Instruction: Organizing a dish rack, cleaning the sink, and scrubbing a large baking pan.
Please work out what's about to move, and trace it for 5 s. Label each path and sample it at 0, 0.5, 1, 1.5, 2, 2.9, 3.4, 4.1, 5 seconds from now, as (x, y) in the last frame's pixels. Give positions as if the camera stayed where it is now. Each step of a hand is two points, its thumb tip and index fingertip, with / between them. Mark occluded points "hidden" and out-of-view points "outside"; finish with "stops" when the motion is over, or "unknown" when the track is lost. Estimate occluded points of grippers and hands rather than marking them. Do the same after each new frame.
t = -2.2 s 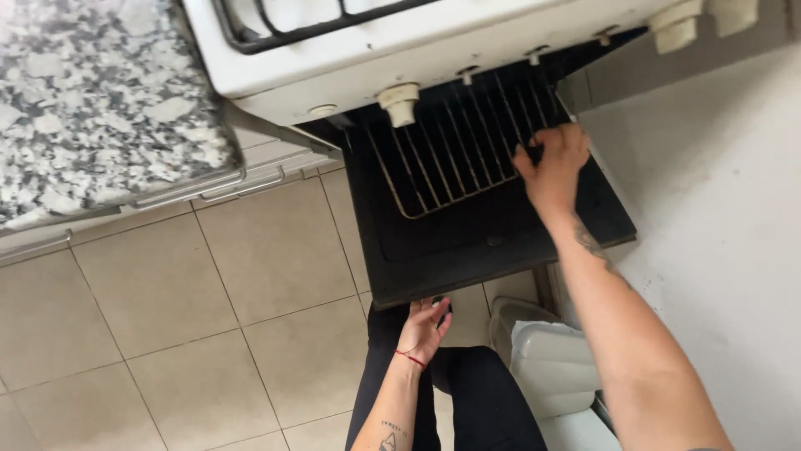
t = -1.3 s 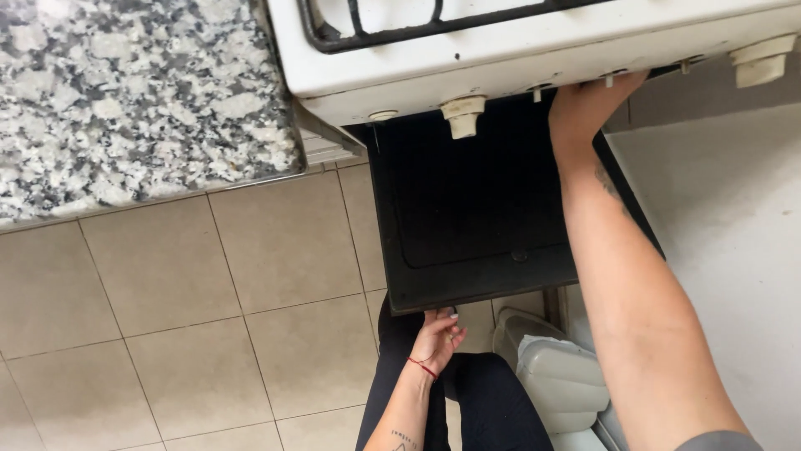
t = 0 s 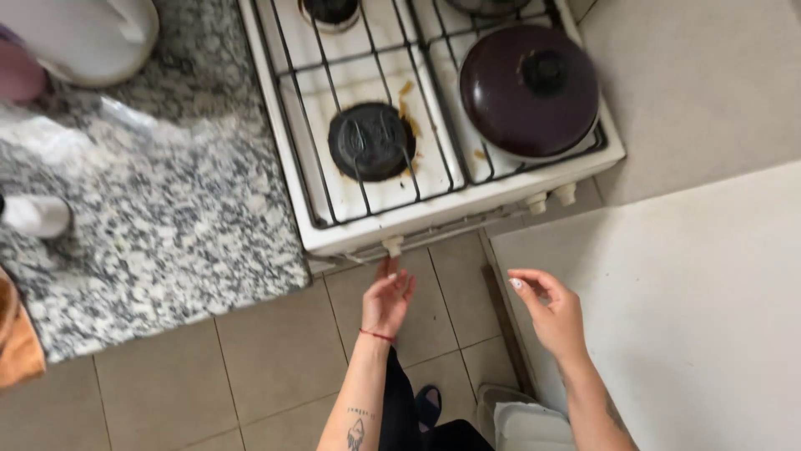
oven door: (419, 241) hidden hidden hidden hidden hidden hidden (436, 247) (436, 247)
food scraps: (408, 106) (408, 106) (408, 106) (408, 106) hidden hidden hidden hidden outside
left hand: (394, 278)/(389, 257) (406, 193)/(405, 179) (417, 157)/(423, 155) (417, 120)/(406, 103) (426, 132)/(405, 110) (371, 63)/(376, 92) (348, 166)/(359, 174) (523, 347)/(514, 336) outside
right hand: (514, 282)/(512, 272) (501, 175)/(500, 153) (483, 132)/(475, 126) (477, 108)/(484, 106) (405, 76)/(410, 71) (445, 99)/(447, 93) (438, 113)/(454, 103) (499, 297)/(485, 295) outside

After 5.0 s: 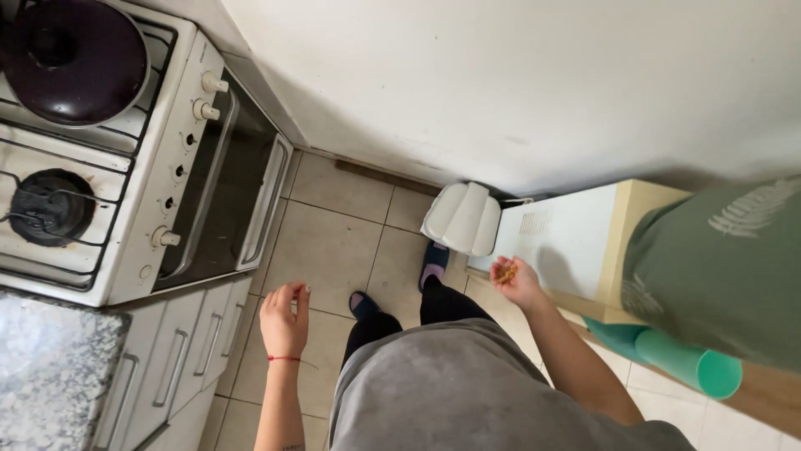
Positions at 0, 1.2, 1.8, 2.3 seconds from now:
left hand: (305, 289)/(304, 289) outside outside outside

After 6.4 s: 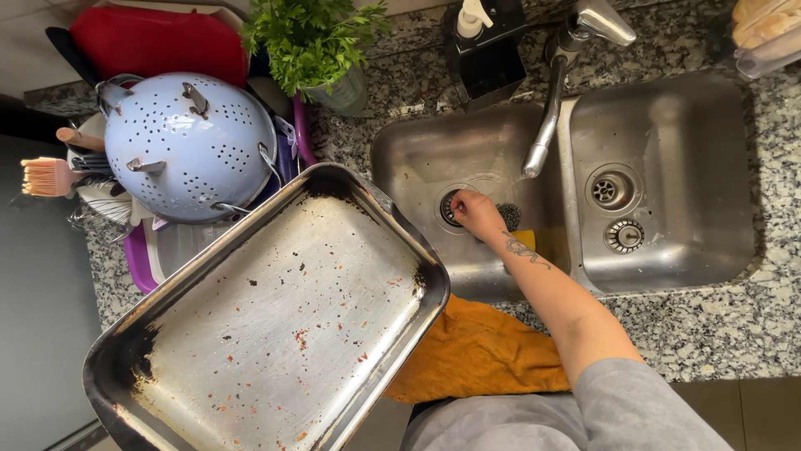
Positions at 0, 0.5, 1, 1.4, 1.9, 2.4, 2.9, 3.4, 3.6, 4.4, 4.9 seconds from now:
silver metal baking pan: hidden hidden (316, 308) (410, 255) (454, 233) (449, 228) (463, 237) stops
yellow sponge: (522, 242) (522, 242) (522, 242) (521, 274) (489, 180) (511, 205) (523, 209) (512, 204) (612, 196) (512, 80) (624, 153)
steel wool scourer: (508, 215) (508, 215) (504, 256) hidden hidden hidden (563, 347) (643, 287) outside (617, 23) (679, 188)
right hand: (459, 212)/(456, 207) (472, 221)/(468, 211) (504, 241)/(491, 237) (520, 256)/(519, 254) (471, 158)/(473, 142) (509, 142)/(503, 162) (504, 179)/(513, 169) (510, 187)/(502, 188) (595, 163)/(598, 197) (506, 37)/(518, 50) (604, 149)/(618, 150)

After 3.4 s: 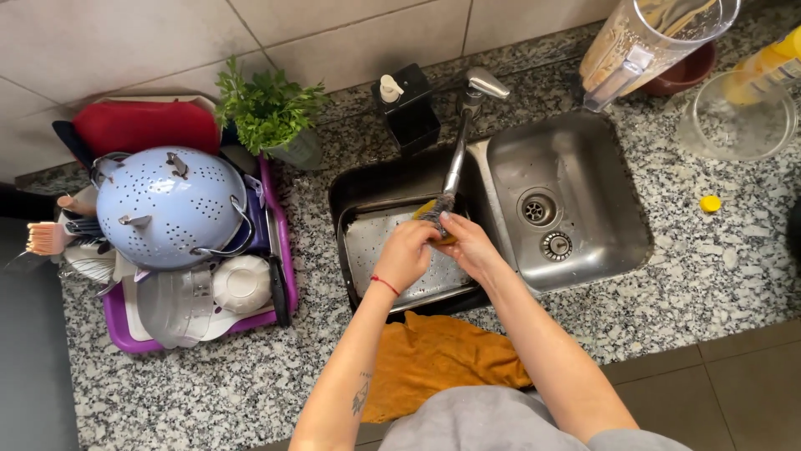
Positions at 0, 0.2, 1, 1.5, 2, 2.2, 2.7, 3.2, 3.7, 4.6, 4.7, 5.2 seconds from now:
yellow sponge: (433, 219) (483, 197) (414, 128) (501, 170) (396, 220) (366, 234) (371, 249) hidden hidden hidden hidden (354, 230)
steel wool scourer: (434, 215) (489, 210) (431, 86) (482, 173) (375, 215) (345, 226) (333, 242) hidden hidden (345, 251) (338, 251) (314, 219)
left hand: (424, 244)/(439, 239) (421, 217)/(439, 204) (377, 106)/(390, 80) (343, 260)/(321, 253) (340, 265)/(332, 224) (339, 266)/(332, 226) (336, 263)/(329, 226) (336, 267)/(329, 228) (333, 259)/(327, 228) stops
right hand: (441, 213)/(438, 216) (492, 183)/(500, 209) (415, 101)/(428, 109) (504, 174)/(515, 174) (409, 230)/(418, 222) (365, 253)/(361, 241) (379, 268)/(374, 262) (416, 283)/(412, 283) (370, 300)/(362, 298) (387, 277)/(381, 271) (370, 278)/(365, 271) (364, 244)/(357, 236)

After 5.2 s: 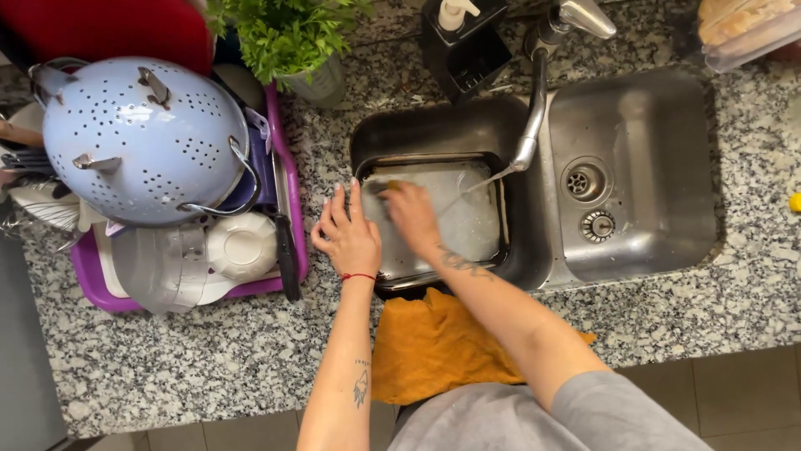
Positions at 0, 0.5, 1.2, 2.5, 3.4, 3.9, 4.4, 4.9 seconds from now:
yellow sponge: (390, 189) (397, 175) (461, 139) hidden hidden hidden hidden hidden
steel wool scourer: (376, 190) (376, 183) hidden (423, 145) hidden hidden hidden hidden
right hand: (389, 201)/(383, 191) (398, 194)/(386, 188) (460, 161)/(457, 165) (436, 152)/(438, 147) (405, 154)/(408, 147) (434, 151)/(439, 149) (440, 153)/(446, 149) (441, 156)/(444, 150)

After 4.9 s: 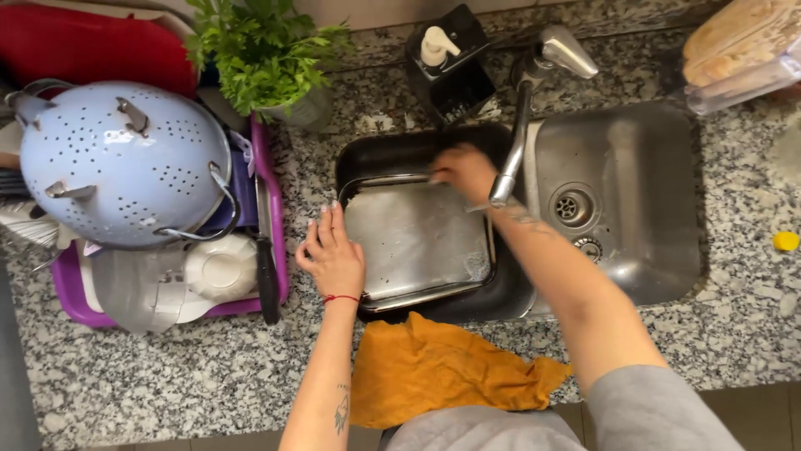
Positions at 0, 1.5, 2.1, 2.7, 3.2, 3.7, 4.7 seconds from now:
yellow sponge: hidden hidden hidden (434, 287) (394, 293) (407, 292) (429, 291)
steel wool scourer: hidden hidden hidden hidden (393, 308) (414, 308) hidden
right hand: (430, 178)/(433, 172) (421, 183)/(425, 176) (485, 257)/(486, 258) (440, 298)/(437, 294) (405, 308)/(406, 302) (422, 313)/(416, 302) (433, 301)/(430, 296)

